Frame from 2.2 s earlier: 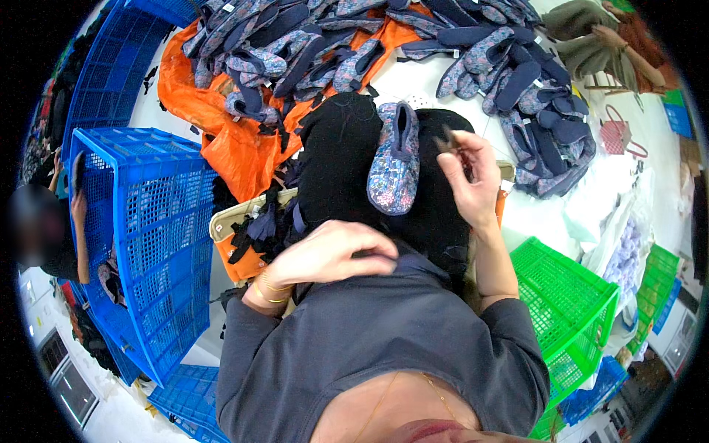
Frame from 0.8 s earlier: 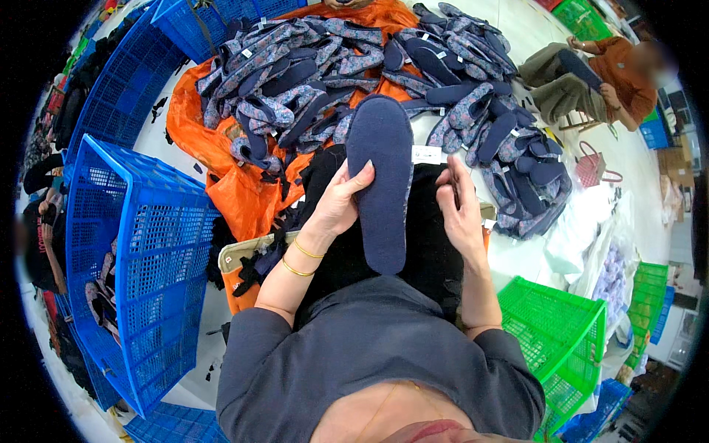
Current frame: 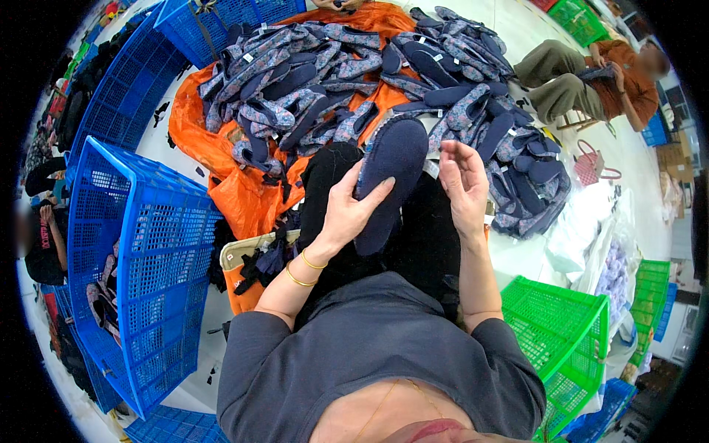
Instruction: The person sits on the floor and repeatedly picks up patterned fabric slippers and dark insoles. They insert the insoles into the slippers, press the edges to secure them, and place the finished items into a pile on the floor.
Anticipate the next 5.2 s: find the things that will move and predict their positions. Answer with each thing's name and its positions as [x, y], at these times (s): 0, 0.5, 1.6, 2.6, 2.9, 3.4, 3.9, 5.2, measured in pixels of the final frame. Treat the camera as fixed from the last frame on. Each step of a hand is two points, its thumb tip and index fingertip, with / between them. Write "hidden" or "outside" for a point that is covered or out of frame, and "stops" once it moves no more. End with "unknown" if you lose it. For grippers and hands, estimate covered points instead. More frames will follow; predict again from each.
floral slipper with navy sole: [389, 181] [423, 172] hidden hidden hidden hidden hidden hidden
floral slipper with navy sole: [494, 136] [494, 136] [492, 141] [410, 120] [403, 152] [402, 162] [397, 162] [395, 161]
small dark thread snips: [467, 174] [477, 170] hidden [442, 148] [444, 157] [470, 138] [428, 141] hidden
left hand: [390, 185]/[384, 162] [413, 199]/[414, 160] [319, 119]/[321, 114] [399, 122]/[396, 108] [406, 148]/[410, 138] [414, 159]/[426, 146] [381, 159]/[392, 143] [386, 186]/[396, 171]
right hand: [440, 164]/[445, 143] [452, 169]/[458, 154] [479, 155]/[481, 159] [422, 149]/[407, 161] [417, 161]/[421, 159] [444, 141]/[443, 150] [409, 148]/[402, 133] [410, 179]/[409, 160]

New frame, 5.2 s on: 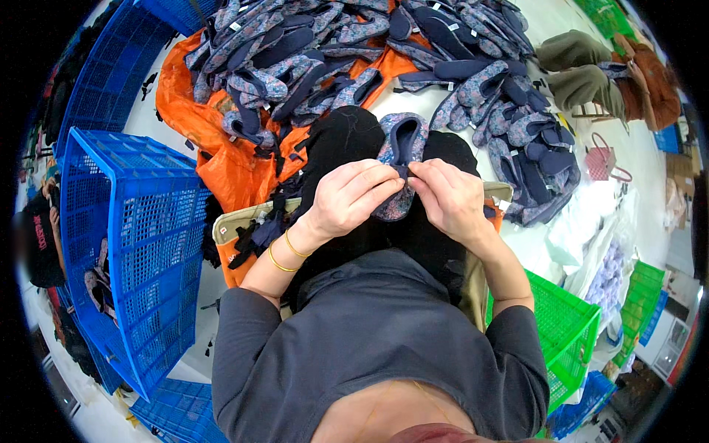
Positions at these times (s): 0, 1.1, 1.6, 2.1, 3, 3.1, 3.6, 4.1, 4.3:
floral slipper with navy sole: [398, 164] [395, 163] [429, 140] [393, 134] [378, 157] [385, 157] [396, 163] [429, 138] [427, 145]
small dark thread snips: hidden [476, 177] [473, 181] [470, 186] [544, 257] [503, 160] [476, 150] [515, 150] [516, 143]
left hand: [385, 196]/[397, 180] [407, 192]/[398, 173] [410, 181]/[397, 166] [376, 170]/[390, 133] [366, 148]/[389, 145] [374, 157]/[392, 131] [391, 164]/[400, 134] [431, 181]/[419, 145] [434, 181]/[419, 139]
right hand: [413, 185]/[414, 165] [458, 172]/[467, 160] [467, 156]/[448, 147] [424, 188]/[441, 153] [482, 278]/[506, 226] [468, 171]/[492, 118] [471, 153]/[478, 139] [485, 153]/[499, 117] [477, 146]/[489, 115]

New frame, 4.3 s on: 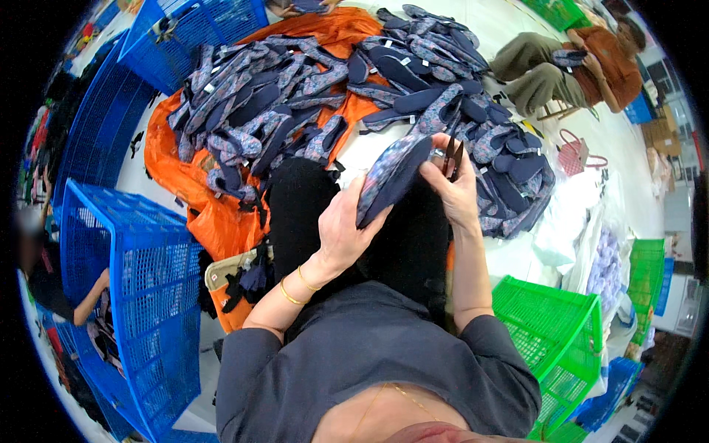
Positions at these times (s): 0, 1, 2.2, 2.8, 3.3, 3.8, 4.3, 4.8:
floral slipper with navy sole: [393, 179] [215, 55] stops
floral slipper with navy sole: [439, 111] [426, 121] [366, 202] [380, 206] [376, 207] [376, 206] [375, 209] [376, 202]
small dark thread snips: [453, 158] hidden [410, 193] [451, 163] [442, 165] [422, 197] [411, 193] [433, 181]
navy fabric strip: hidden hidden [380, 219] [417, 169] [378, 178] [382, 168] [394, 174] [385, 134]
left hand: [386, 210]/[363, 176] [315, 128]/[316, 117] [355, 237]/[366, 216] [388, 204]/[401, 173] [394, 189]/[395, 181] [400, 175]/[402, 171] [407, 181]/[410, 175] [393, 143]/[393, 136]
right hand: [417, 170]/[425, 140] [420, 119]/[426, 117] [393, 222]/[385, 204] [414, 169]/[413, 159] [415, 169]/[418, 156] [411, 205]/[413, 184] [397, 201]/[409, 185] [416, 190]/[419, 175]

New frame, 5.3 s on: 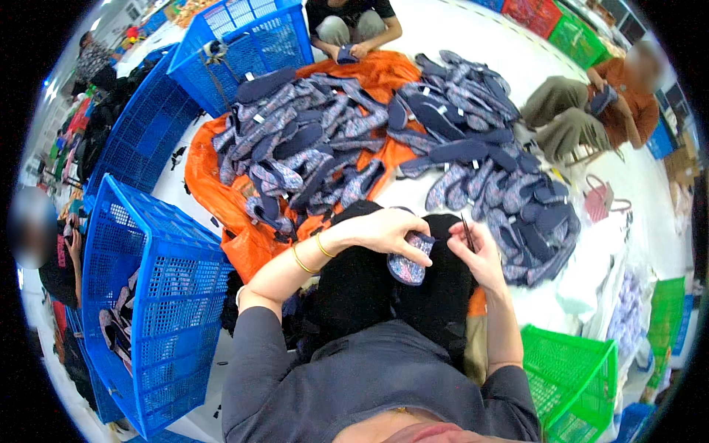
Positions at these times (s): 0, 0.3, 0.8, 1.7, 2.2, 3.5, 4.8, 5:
floral slipper with navy sole: [410, 257] [410, 221] [408, 207] [413, 199] [436, 201] [395, 249] hidden hidden
floral slipper with navy sole: hidden hidden hidden hidden hidden hidden [502, 223] [489, 202]
small dark thread snips: [468, 234] [455, 218] [440, 209] [470, 195] hidden [437, 215] hidden hidden
left hand: [424, 264]/[422, 239] [415, 226]/[421, 208] [409, 215]/[413, 199] [409, 227]/[409, 211] [409, 272]/[415, 254] [383, 239]/[403, 227] [326, 338]/[357, 350] [328, 308]/[358, 317]
right hand: [450, 241]/[453, 230] [454, 229]/[451, 216] [427, 212]/[434, 196] [470, 201]/[462, 193] [464, 215]/[444, 206] [426, 218]/[434, 204] [496, 208]/[495, 213] [481, 206]/[486, 210]

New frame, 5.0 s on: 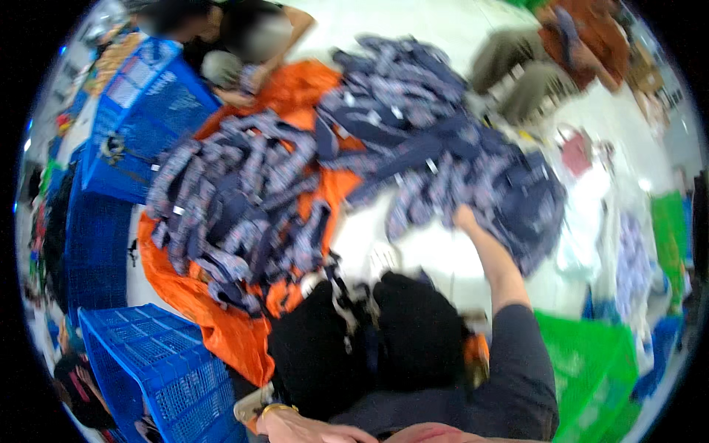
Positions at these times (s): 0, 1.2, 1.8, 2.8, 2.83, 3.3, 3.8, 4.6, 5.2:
floral slipper with navy sole: [461, 205] [386, 294] [382, 325] [375, 327] [376, 327] [375, 331] [374, 332] [363, 334] [364, 337]
small dark thread snips: hidden [395, 309] [405, 348] [405, 355] [401, 354] [399, 361] [395, 361] [402, 363] [363, 378]
left hand: outside [368, 350]/[359, 305] [364, 367]/[363, 355] [355, 368]/[357, 356] [356, 366]/[358, 354] [356, 362]/[373, 356] [360, 359]/[372, 349] [350, 398]/[353, 381] [343, 396]/[346, 380]
right hand: [453, 211]/[459, 213] [372, 327]/[372, 313] [383, 360]/[385, 350] [401, 363]/[399, 339] [399, 365]/[398, 342] [377, 369]/[382, 356] [376, 371]/[381, 357] [387, 372]/[390, 355] [362, 387]/[363, 373]

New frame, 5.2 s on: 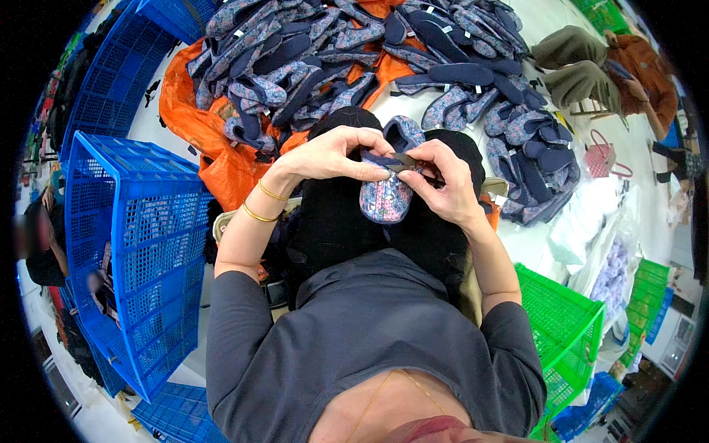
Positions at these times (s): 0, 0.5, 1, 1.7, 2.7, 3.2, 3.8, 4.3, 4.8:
floral slipper with navy sole: [390, 174] [404, 143] [408, 110] [385, 163] [287, 49] [257, 20] hidden hidden hidden
floral slipper with navy sole: hidden hidden hidden hidden [370, 118] [362, 114] [249, 1] stops
floral slipper with navy sole: [443, 107] [443, 107] [443, 107] [443, 107] [443, 107] [443, 107] [428, 101] [420, 91] [431, 74]
small dark thread snips: [410, 165] [471, 157] [457, 147] [434, 130] [499, 106] hidden hidden hidden hidden
left hand: [380, 181]/[389, 167] [383, 159]/[390, 141] [392, 151]/[394, 118] [373, 163]/[389, 147] [341, 84]/[338, 75] [344, 124]/[343, 117] [315, 56]/[313, 46] [362, 93]/[361, 92] [399, 69]/[405, 63]
right hand: [404, 177]/[413, 159] [451, 160]/[445, 144] [397, 181]/[441, 126] [425, 134]/[429, 123] [483, 108]/[485, 110] [441, 120]/[447, 124] [432, 116]/[433, 118] [423, 86]/[419, 90] [433, 98]/[427, 98]

